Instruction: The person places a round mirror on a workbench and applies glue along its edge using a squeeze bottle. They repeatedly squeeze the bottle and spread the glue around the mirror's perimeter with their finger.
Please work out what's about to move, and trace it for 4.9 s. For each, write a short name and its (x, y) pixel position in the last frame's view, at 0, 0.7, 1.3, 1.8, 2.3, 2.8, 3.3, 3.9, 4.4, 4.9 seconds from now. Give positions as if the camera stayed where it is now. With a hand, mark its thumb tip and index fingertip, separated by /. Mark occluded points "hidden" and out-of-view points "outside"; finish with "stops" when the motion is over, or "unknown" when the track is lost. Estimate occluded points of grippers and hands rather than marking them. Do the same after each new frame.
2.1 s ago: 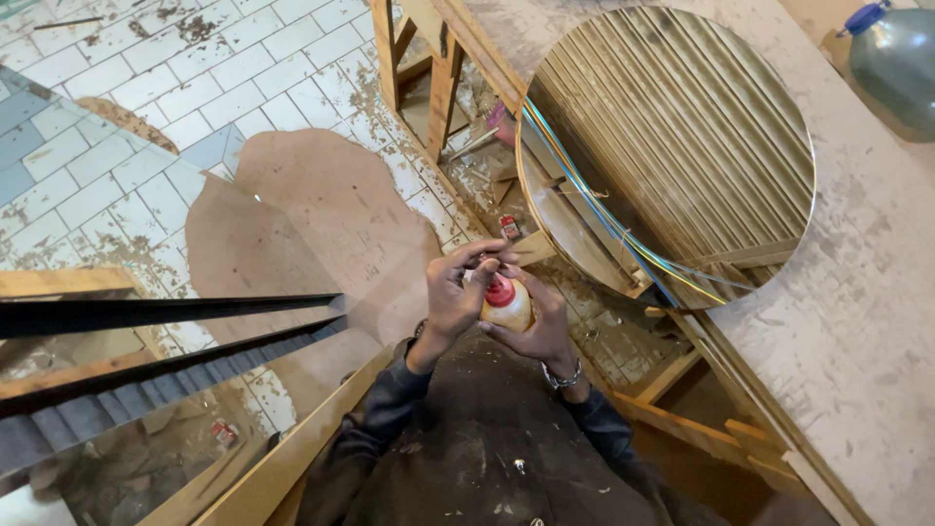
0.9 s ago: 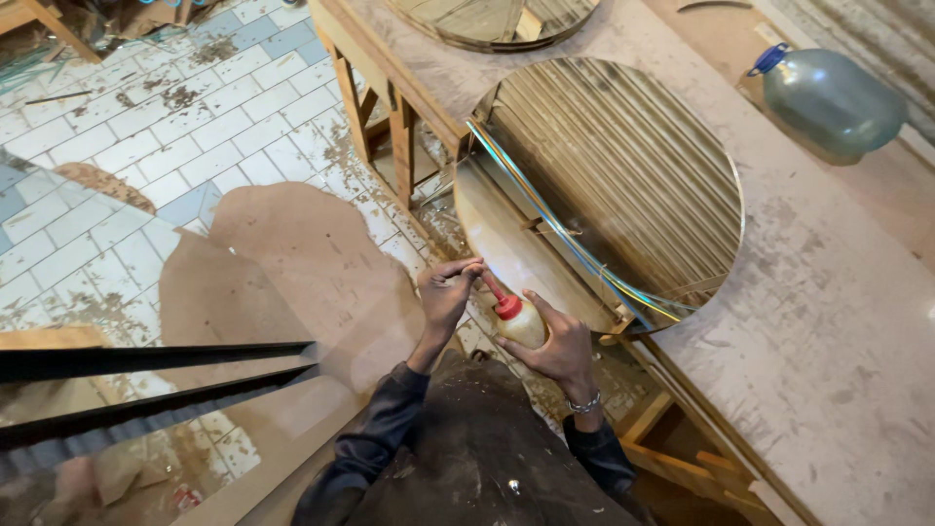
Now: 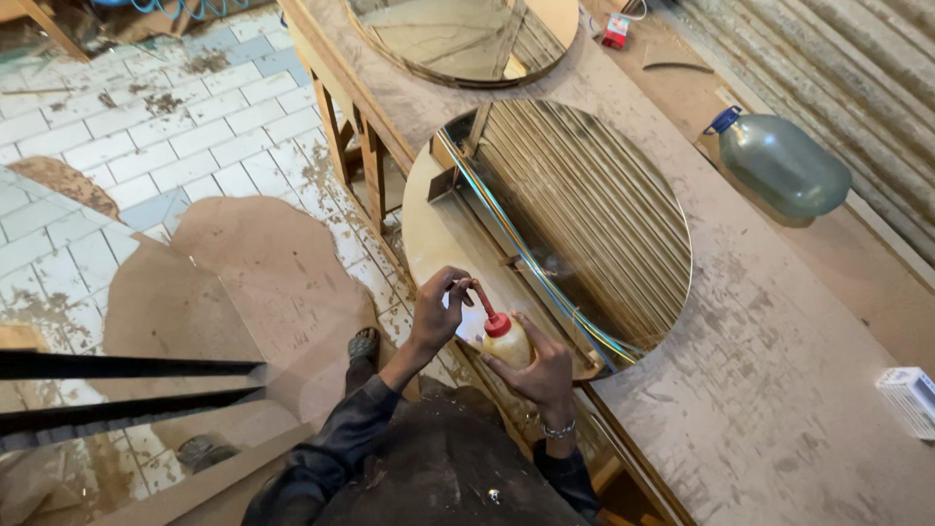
glue squeeze bottle with red nozzle: (505, 340) (507, 332) (514, 325) (514, 332) (513, 353) (505, 370) (492, 388) (480, 375) (484, 390) (558, 368)
left hand: (468, 278)/(470, 281) (474, 274)/(484, 272) (490, 282)/(494, 279) (484, 292)/(483, 292) (466, 296)/(473, 300) (470, 309)/(475, 307) (467, 321)/(464, 325) (450, 290)/(444, 287) (454, 287)/(454, 268) (393, 269)/(397, 262)
right hand: (483, 358)/(515, 311) (482, 348)/(526, 300) (493, 335)/(537, 292) (509, 339)/(538, 302) (494, 372)/(519, 323) (483, 390)/(501, 340) (477, 412)/(486, 358) (466, 397)/(469, 348) (497, 396)/(465, 367) (559, 382)/(557, 336)

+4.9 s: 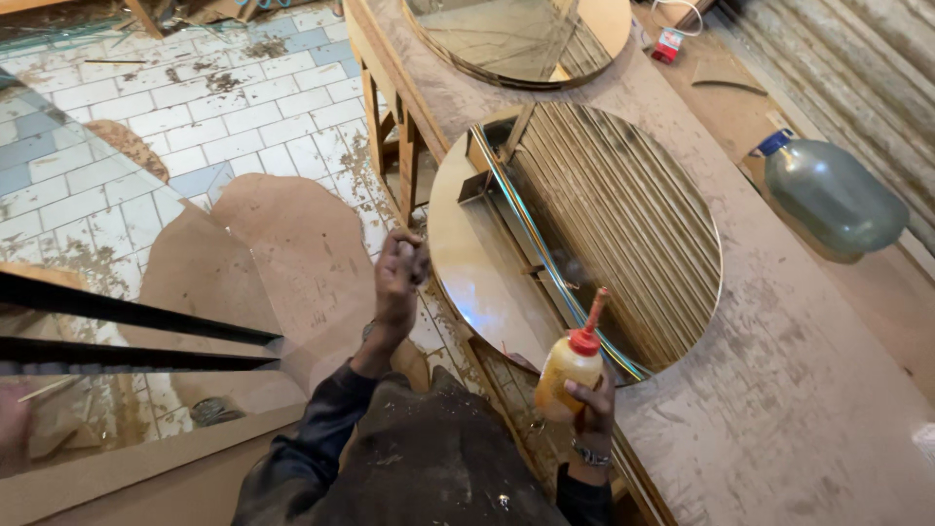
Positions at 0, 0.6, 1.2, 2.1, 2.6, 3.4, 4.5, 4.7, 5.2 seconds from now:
glue squeeze bottle with red nozzle: (570, 370) (543, 367) (547, 370) (511, 371) (498, 368) (495, 350) (506, 350) (502, 352) (478, 354)
left hand: (417, 249)/(422, 243) (537, 283)/(516, 296) (548, 297)/(558, 289) (506, 284)/(496, 281) (488, 282)/(479, 279) (486, 273)/(473, 251) (482, 280)/(481, 265) (474, 279)/(477, 275) (443, 278)/(443, 278)
right hand: (569, 382)/(573, 338) (532, 382)/(542, 342) (528, 378)/(552, 338) (492, 382)/(513, 337) (480, 376)/(495, 340) (471, 359)/(504, 325) (489, 363)/(523, 324) (483, 366)/(519, 325) (460, 371)/(488, 324)

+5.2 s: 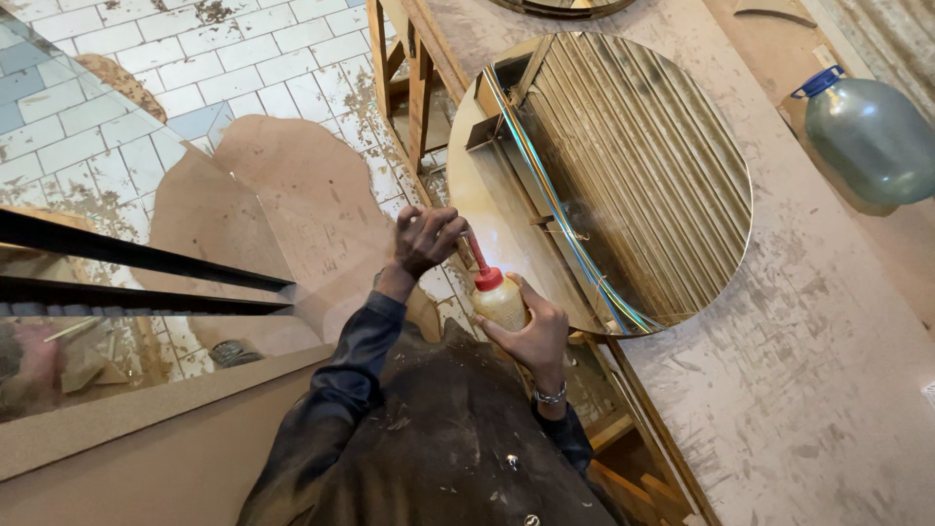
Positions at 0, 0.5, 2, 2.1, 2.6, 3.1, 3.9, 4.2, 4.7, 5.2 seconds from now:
glue squeeze bottle with red nozzle: (497, 301) (527, 306) (556, 320) (556, 316) (551, 313) (523, 344) (456, 231) (391, 206) (424, 191) (427, 207)
left hand: (460, 224)/(460, 223) (393, 191)/(399, 197) (501, 211)/(515, 204) (525, 233)/(538, 220) (532, 234)/(544, 234) (414, 187)/(411, 189) (474, 274)/(421, 221) (418, 221)/(367, 197) (438, 200)/(407, 185) (428, 215)/(416, 201)
right hand: (479, 318)/(508, 272) (511, 317)/(532, 274) (532, 324)/(572, 288) (533, 322)/(571, 286) (527, 322)/(564, 285) (512, 349)/(519, 304) (464, 224)/(456, 206) (453, 233)/(448, 221) (510, 189)/(504, 148) (521, 192)/(503, 166)

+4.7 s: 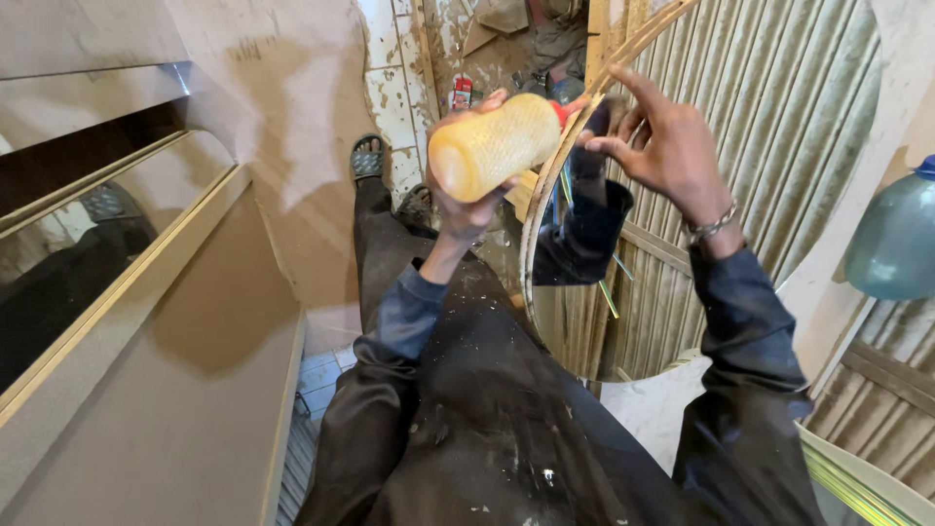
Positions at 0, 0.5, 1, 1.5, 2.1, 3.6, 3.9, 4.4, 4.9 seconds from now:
glue squeeze bottle with red nozzle: (497, 146) (480, 149) (445, 189) (430, 232) (451, 251) (438, 238) (468, 196) (490, 185) (459, 210)
left hand: (515, 178)/(470, 115) (483, 174)/(462, 117) (437, 209)/(419, 179) (424, 254)/(406, 229) (440, 269)/(430, 244) (474, 279)/(417, 208) (501, 233)/(446, 163) (504, 216)/(471, 158) (458, 233)/(442, 182)
right hand: (593, 149)/(617, 74) (606, 165)/(601, 105) (612, 187)/(575, 123) (593, 189)/(576, 149) (582, 240)/(532, 198) (663, 161)/(599, 139) (666, 153)/(627, 128) (614, 187)/(602, 127) (614, 206)/(592, 134)

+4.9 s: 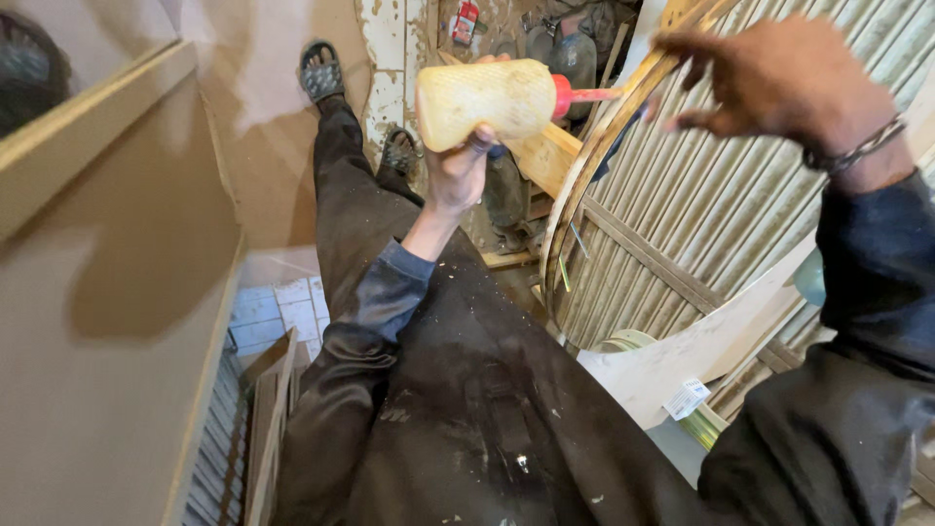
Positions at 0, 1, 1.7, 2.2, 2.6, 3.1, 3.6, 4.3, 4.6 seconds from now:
glue squeeze bottle with red nozzle: (489, 102) (441, 221) (444, 245) (393, 183) (428, 55) (491, 72) (640, 332) (657, 356) (670, 378)
left hand: (486, 130)/(471, 64) (446, 203)/(438, 169) (447, 217)/(445, 192) (373, 146)/(383, 114) (396, 22)/outside outside (539, 248)/(539, 271) outside/(448, 38) outside
right hand: (667, 137)/(662, 42) (659, 157)/(603, 85) (629, 201)/(558, 185) (631, 63)/outside (683, 43)/outside (560, 170)/(531, 145) (569, 273)/(644, 266) (615, 314)/(639, 343) (521, 287)/(533, 270)

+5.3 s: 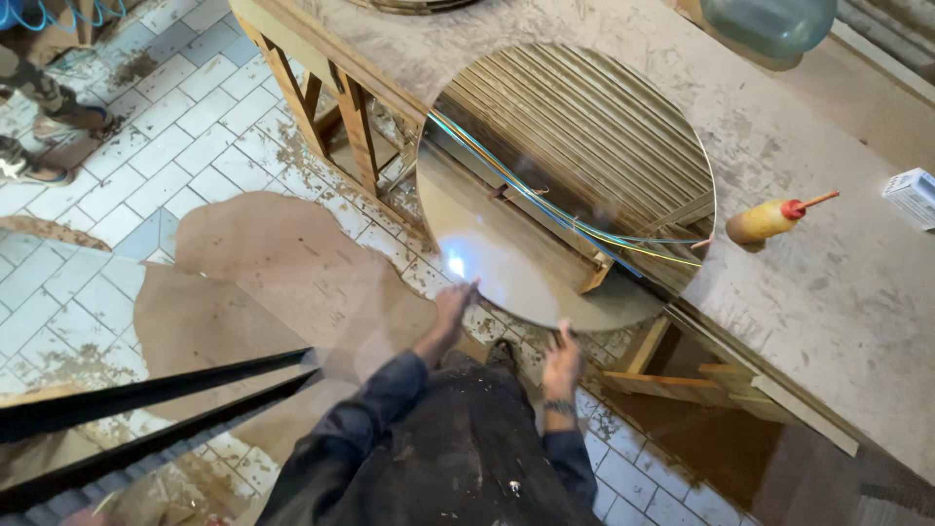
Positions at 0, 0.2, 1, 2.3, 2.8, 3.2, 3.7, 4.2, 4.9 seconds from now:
glue squeeze bottle with red nozzle: (763, 222) (763, 222) (763, 222) (763, 222) (781, 151) (531, 220) (453, 243) (460, 251) (495, 284)
round mirror: (565, 187) (569, 204) (585, 172) (577, 142) (565, 128) stops
left hand: (479, 268)/(473, 285) (499, 301)/(492, 309) (471, 177)/(476, 181) (562, 245)/(549, 247) (445, 306)/(459, 302) (513, 255)/(473, 245) (487, 239)/(436, 246) (474, 253)/(448, 258) (500, 293)/(488, 288)
right hand: (566, 304)/(564, 300) (594, 332)/(600, 329) (658, 292)/(663, 290) (765, 197)/(854, 184) (759, 154)/(803, 122) (559, 194)/(529, 191) (516, 190)/(488, 165) (516, 186)/(487, 175) (527, 177)/(484, 181)

